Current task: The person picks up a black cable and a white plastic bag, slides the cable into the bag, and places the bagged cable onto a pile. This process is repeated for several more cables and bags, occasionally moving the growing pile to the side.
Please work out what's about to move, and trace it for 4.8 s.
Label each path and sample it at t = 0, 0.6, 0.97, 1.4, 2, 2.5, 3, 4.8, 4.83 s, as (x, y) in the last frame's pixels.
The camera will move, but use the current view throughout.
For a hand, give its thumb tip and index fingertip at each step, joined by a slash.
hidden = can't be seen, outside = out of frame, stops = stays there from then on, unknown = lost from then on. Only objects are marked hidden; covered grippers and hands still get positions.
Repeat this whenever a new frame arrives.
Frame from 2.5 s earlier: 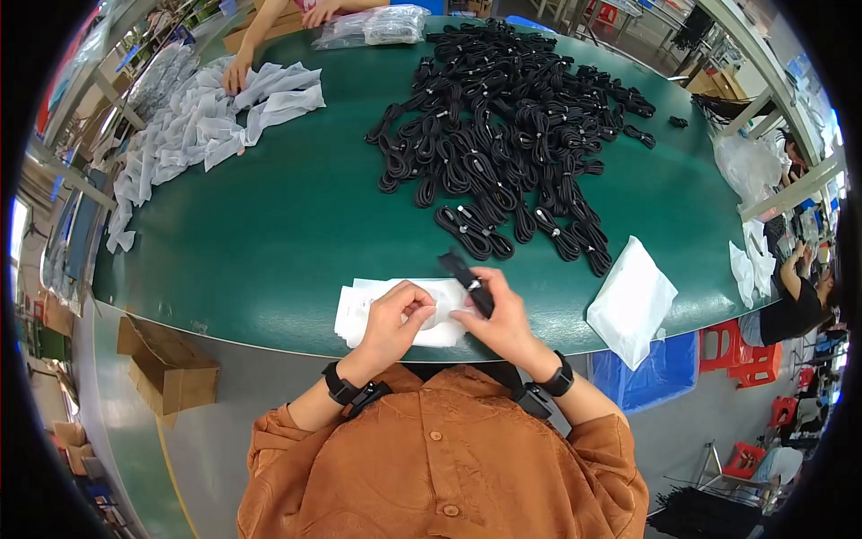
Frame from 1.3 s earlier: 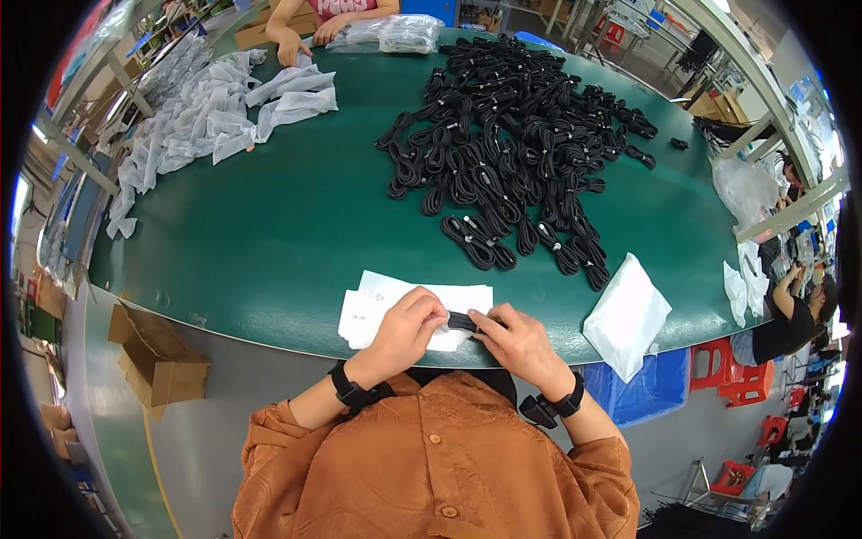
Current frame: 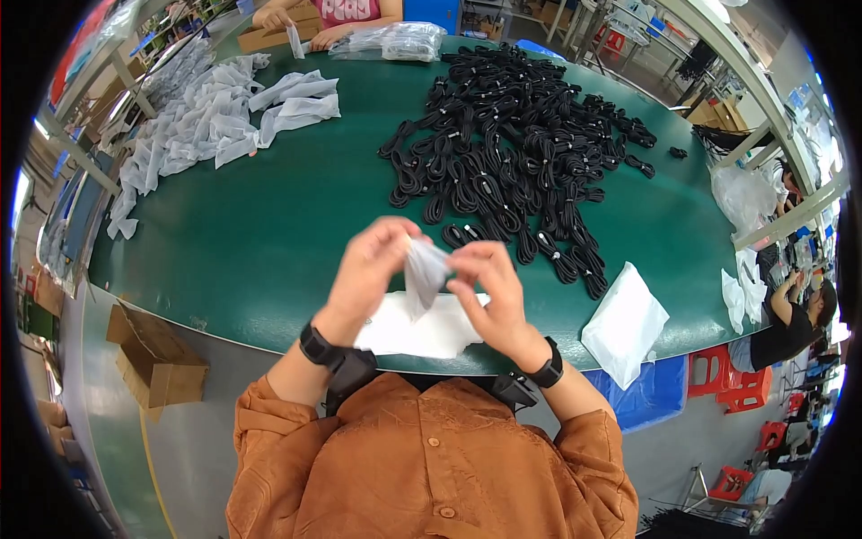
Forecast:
white plastic bag: (424, 274) (377, 186) stops
coiled black cable: (457, 237) (474, 266) (478, 332) (471, 344) (445, 306) hidden hidden hidden hidden
white plastic bag: hidden hidden (439, 331) (386, 308) (432, 322) (346, 224) (334, 220) stops
coiled black cable: (478, 234) (478, 234) (478, 234) (478, 234) (478, 234) (492, 264) (499, 301) hidden hidden
white plastic bag: hidden hidden hidden hidden hidden hidden (390, 317) (358, 206) (358, 206)
left hand: (406, 237)/(416, 239) (443, 341)/(445, 333) (435, 325)/(433, 323) (442, 335)/(440, 332) (422, 302)/(415, 298) (310, 190)/(313, 187) (444, 337)/(444, 334) (381, 253)/(377, 236) (400, 279)/(398, 265)
right hand: (450, 284)/(450, 264) (493, 285)/(493, 270) (508, 345)/(503, 333) (482, 348)/(473, 337) (466, 320)/(464, 301) (508, 288)/(511, 268) (499, 320)/(506, 307) (557, 266)/(562, 247) (556, 269)/(560, 248)

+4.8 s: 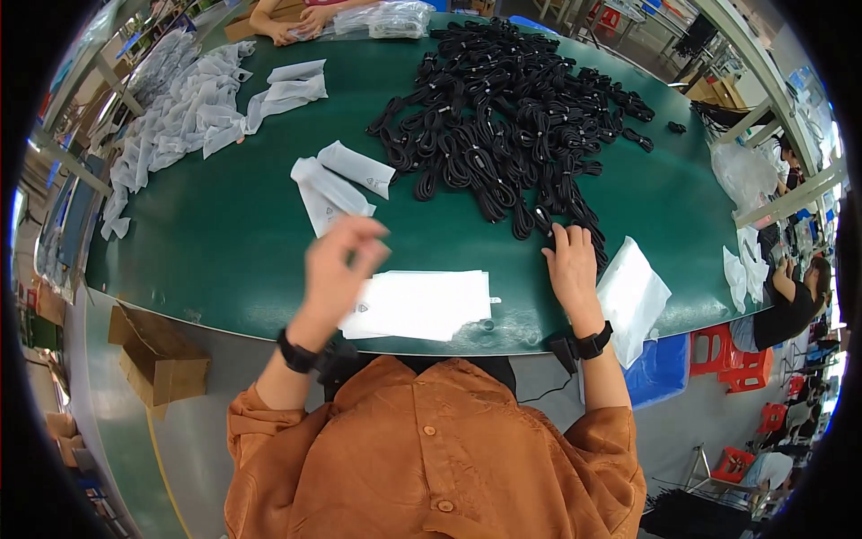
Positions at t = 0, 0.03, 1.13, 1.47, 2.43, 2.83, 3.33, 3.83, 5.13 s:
coiled black cable: (545, 225) (544, 226) (473, 327) (461, 314) hidden hidden hidden hidden hidden
white plastic bag: hidden hidden (434, 319) (431, 309) (343, 172) stops
coiled black cable: hidden hidden (507, 217) (507, 217) (495, 250) (482, 293) (473, 328) (467, 299) hidden
white plastic bag: hidden hidden hidden hidden hidden (382, 299) (382, 290) (422, 314) (372, 227)
coiled black cable: hidden hidden (586, 247) (586, 247) (586, 247) (586, 247) (586, 247) (586, 247) (506, 264)
left hand: (371, 236)/(366, 219) (391, 261)/(389, 248) (435, 316)/(435, 314) (432, 303)/(429, 298) (377, 257)/(376, 242) (438, 315)/(436, 309) (440, 316)/(439, 313) (437, 288)/(430, 289) (439, 314)/(436, 310)
right hand: (553, 242)/(558, 222) (552, 245)/(556, 224) (473, 321)/(465, 317) (462, 321)/(453, 300) (519, 257)/(506, 234) (488, 307)/(485, 283) (472, 333)/(465, 310) (463, 310)/(468, 286) (525, 279)/(526, 256)

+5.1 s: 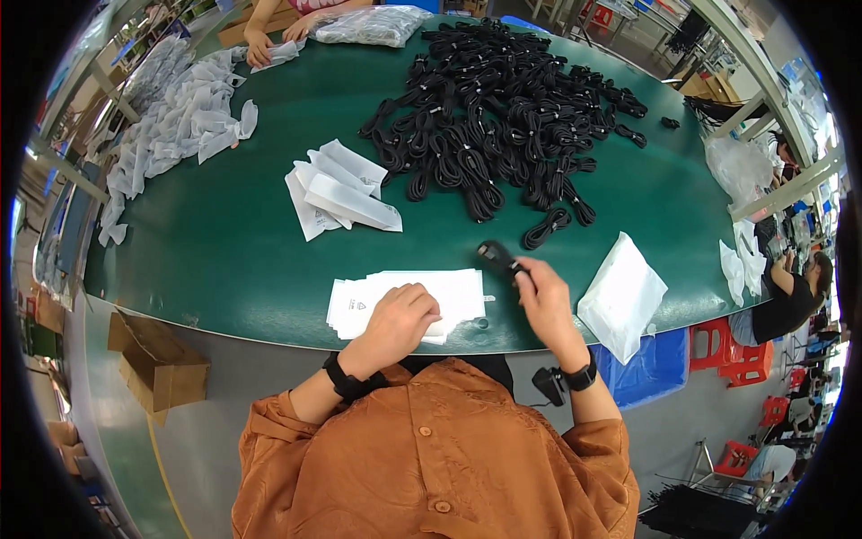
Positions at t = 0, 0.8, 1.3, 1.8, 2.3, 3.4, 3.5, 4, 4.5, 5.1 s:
coiled black cable: (502, 263) (472, 317) (434, 277) (407, 240) hidden hidden hidden hidden hidden hidden
white plastic bag: (377, 296) (377, 273) (424, 283) (403, 255) (305, 245) stops
coiled black cable: (545, 228) (545, 228) (545, 228) (545, 228) (522, 245) (454, 289) (454, 282) hidden hidden hidden
white plastic bag: hidden hidden hidden hidden hidden (431, 301) (430, 292) (353, 194) (357, 201) (357, 201)
coiled black cable: hidden hidden hidden hidden hidden hidden (478, 201) (479, 206) (482, 278) (486, 334)
white plastic bag: hidden hidden hidden hidden hidden hidden hidden hidden (376, 302) (446, 328)
left hand: (436, 313)/(433, 309) (436, 305)/(437, 303) (422, 267)/(416, 272) (378, 220)/(383, 219) (438, 316)/(439, 301) (434, 286)/(431, 287) (432, 274)/(429, 276) (379, 241)/(374, 224) (439, 314)/(436, 310) (447, 318)/(444, 315)
right hand: (521, 278)/(522, 254) (468, 321)/(464, 301) (447, 300)/(446, 283) (457, 261)/(454, 252) (538, 246)/(536, 227) (464, 298)/(463, 283) (463, 294)/(461, 277) (476, 214)/(486, 197) (508, 306)/(511, 286) (504, 340)/(497, 323)

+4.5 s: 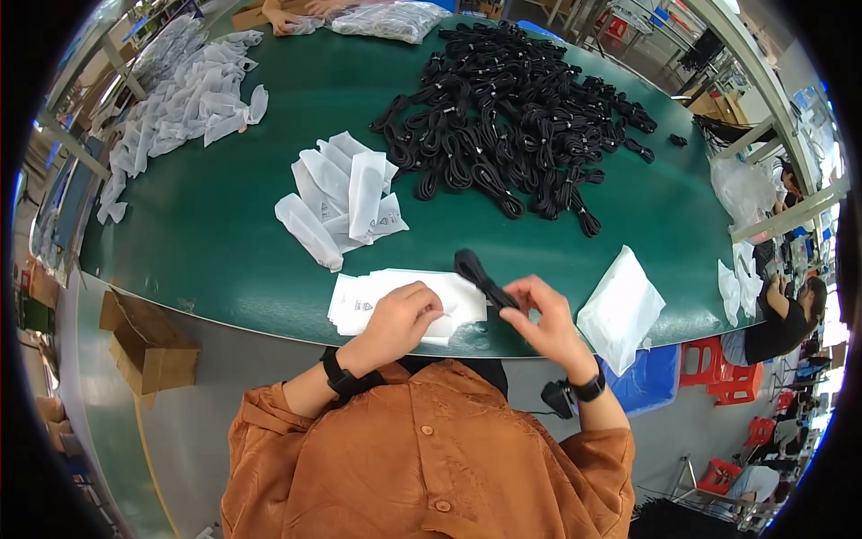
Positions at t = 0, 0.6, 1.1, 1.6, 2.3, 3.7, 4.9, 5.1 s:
coiled black cable: (483, 280) (484, 336) (441, 274) hidden hidden hidden hidden hidden
white plastic bag: (377, 298) (447, 328) (434, 285) (369, 186) (369, 186) (369, 186) hidden hidden
coiled black cable: (500, 194) (500, 194) (500, 194) (493, 203) (484, 316) hidden hidden hidden
white plastic bag: hidden hidden hidden hidden (439, 313) (453, 257) hidden hidden
left hand: (437, 313)/(434, 309) (445, 318)/(443, 315) (419, 270)/(417, 269) (302, 165)/(309, 157) (434, 309)/(431, 304) (368, 221)/(366, 216) (322, 213)/(302, 167) (349, 270)/(335, 197)
right hand: (507, 310)/(511, 290) (500, 343)/(495, 326) (465, 290)/(462, 281) (504, 222)/(507, 204) (487, 325)/(479, 296) (473, 250)/(472, 239) (379, 232)/(385, 169) (357, 235)/(373, 175)

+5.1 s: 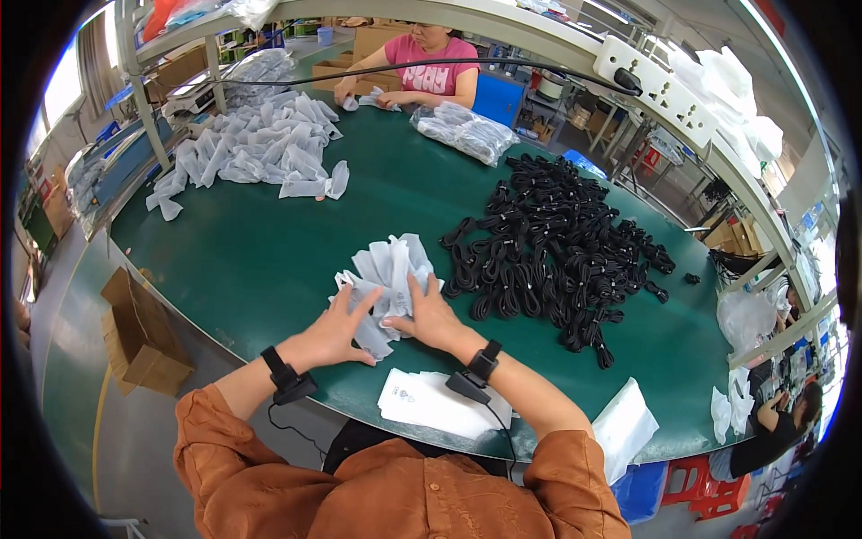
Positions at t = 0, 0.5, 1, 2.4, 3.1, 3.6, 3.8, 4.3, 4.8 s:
bunch of white bagged cables: (388, 286) (369, 234) (379, 192) stops
white plastic bag: hidden hidden hidden (440, 412) (410, 359) (448, 376) (410, 295) (415, 268) (415, 268)
coiled black cable: hidden hidden hidden (493, 338) (493, 338) (493, 338) (486, 335) (491, 381) (481, 437)
white plastic bag: hidden hidden hidden hidden hidden hidden hidden (404, 389) (456, 410)
left hand: (371, 353)/(377, 284) (367, 296)/(369, 238) (373, 265)/(373, 220) (436, 405)/(434, 402) (444, 398)/(442, 393) (436, 342)/(436, 346) (386, 268)/(386, 262) (443, 423)/(447, 414) (439, 409)/(439, 405)
right hand: (387, 324)/(414, 272) (367, 266)/(389, 227) (450, 311)/(456, 281) (473, 429)/(472, 416) (459, 419)/(459, 401) (467, 398)/(479, 380) (492, 361)/(500, 340) (496, 402)/(503, 391) (494, 453)/(499, 441)

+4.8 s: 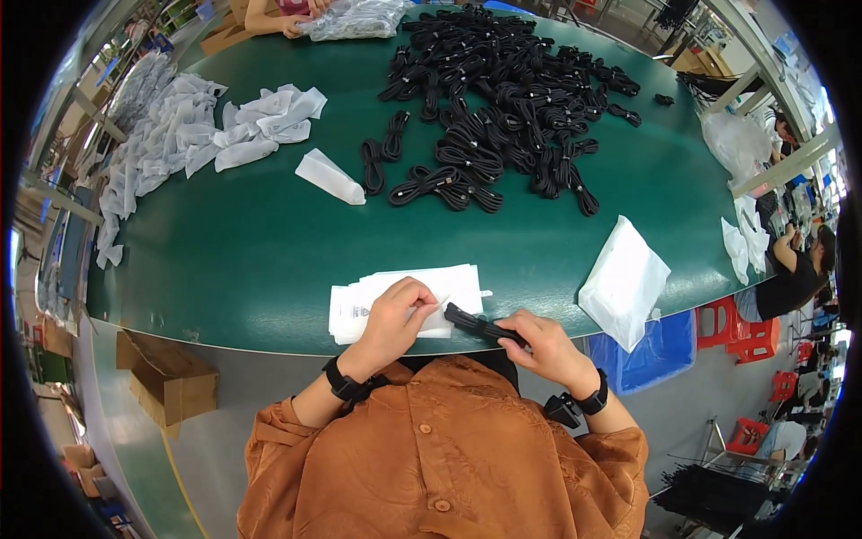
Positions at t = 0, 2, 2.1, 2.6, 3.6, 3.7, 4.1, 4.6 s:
white plastic bag: (434, 310) (318, 222) stops
coiled black cable: (420, 186) (483, 295) (484, 308) (470, 307) hidden hidden hidden hidden
white plastic bag: hidden (379, 304) (437, 310) (443, 304) (302, 193) stops
coiled black cable: hidden (489, 202) (489, 202) (489, 202) (482, 245) (484, 264) (482, 304) (462, 313)
right hand: (505, 338)/(504, 323) (507, 301)/(499, 284) (512, 314)/(505, 298) (476, 314)/(471, 296) (505, 257)/(499, 237) (506, 275)/(498, 254) (504, 315)/(493, 292) (490, 319)/(474, 297)

